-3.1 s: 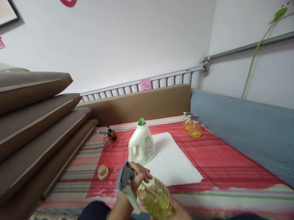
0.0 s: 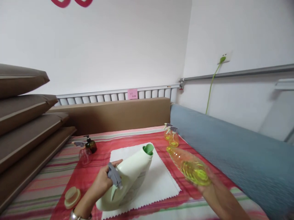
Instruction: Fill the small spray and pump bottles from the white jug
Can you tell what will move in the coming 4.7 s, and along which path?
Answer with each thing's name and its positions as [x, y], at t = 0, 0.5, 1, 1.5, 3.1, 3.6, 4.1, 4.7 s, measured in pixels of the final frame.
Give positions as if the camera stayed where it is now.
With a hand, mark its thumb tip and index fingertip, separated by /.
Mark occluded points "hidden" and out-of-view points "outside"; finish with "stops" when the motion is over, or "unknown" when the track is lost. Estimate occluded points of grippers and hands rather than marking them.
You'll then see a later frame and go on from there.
white detergent jug with green spout: [128, 178] [138, 175] [139, 175] [138, 176] [116, 161] [114, 164] stops
yellow ribbed spray bottle: [189, 166] [183, 153] [181, 148] [176, 142] hidden hidden hidden [144, 197]
grey and pale green trigger spray head: [114, 176] [127, 171] [127, 171] [127, 171] [108, 164] [93, 172] [63, 182] [76, 189]
left hand: [119, 178]/[122, 162] [125, 175]/[133, 159] [124, 175]/[133, 159] [124, 176]/[133, 159] [113, 165]/[113, 154] [100, 167]/[98, 158] [73, 167]/[84, 157] [88, 173]/[96, 161]
right hand: [203, 163]/[191, 157] [193, 147]/[188, 146] [183, 140]/[184, 138] [173, 137]/[176, 132] unknown

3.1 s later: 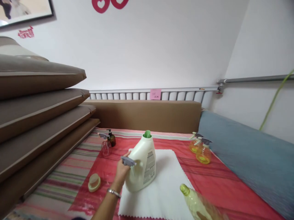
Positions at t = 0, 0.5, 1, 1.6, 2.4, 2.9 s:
yellow ribbed spray bottle: hidden hidden hidden [169, 213] [164, 216] [151, 216]
grey and pale green trigger spray head: [129, 162] [115, 166] [95, 171] [106, 182] [111, 190] [103, 193]
left hand: [134, 164]/[133, 153] [122, 163]/[121, 154] [103, 159]/[112, 152] [117, 170]/[123, 159] [122, 178]/[132, 170] [120, 178]/[131, 181]

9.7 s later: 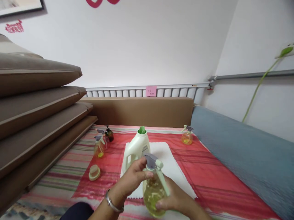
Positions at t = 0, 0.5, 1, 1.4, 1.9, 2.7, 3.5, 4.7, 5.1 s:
white detergent jug with green spout: [138, 150] [138, 150] [138, 150] [138, 150] [138, 150] [138, 154] [143, 154] [148, 154] [149, 155]
yellow ribbed spray bottle: [154, 195] [150, 188] [148, 189] [148, 189] [147, 188] [171, 182] [186, 143] [181, 136] [179, 134]
grey and pale green trigger spray head: [154, 164] [146, 157] [143, 159] [143, 157] [125, 145] [122, 153] [133, 143] [141, 143] [141, 144]
left hand: [156, 174]/[158, 165] [152, 171]/[147, 157] [151, 169]/[152, 163] [149, 166]/[150, 161] [138, 149]/[138, 148] [131, 155]/[131, 148] [137, 150]/[142, 144] [141, 149]/[146, 147] [141, 150]/[146, 147]
right hand: [156, 205]/[147, 172] [149, 198]/[147, 169] [146, 198]/[145, 171] [145, 197]/[146, 170] [146, 199]/[145, 173] [171, 189]/[170, 169] [186, 151]/[184, 135] [188, 136]/[177, 130] [180, 134]/[174, 130]

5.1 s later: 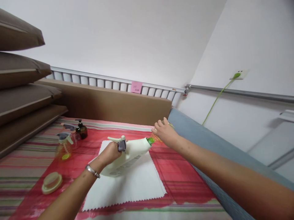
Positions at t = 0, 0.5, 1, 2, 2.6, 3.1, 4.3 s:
white detergent jug with green spout: [127, 156] [127, 156] [117, 148] [113, 151] stops
yellow ribbed spray bottle: [160, 134] [158, 147] [156, 160] [115, 201] [110, 195] [107, 200] [103, 199]
grey and pale green trigger spray head: [120, 144] [119, 146] [96, 147] [45, 164] [84, 169] [78, 165] [77, 163]
left hand: [119, 152]/[124, 148] [118, 153]/[125, 147] [108, 149]/[107, 141] [71, 154]/[72, 142] [99, 168]/[107, 163] [98, 161]/[99, 171] [96, 162]/[101, 172]

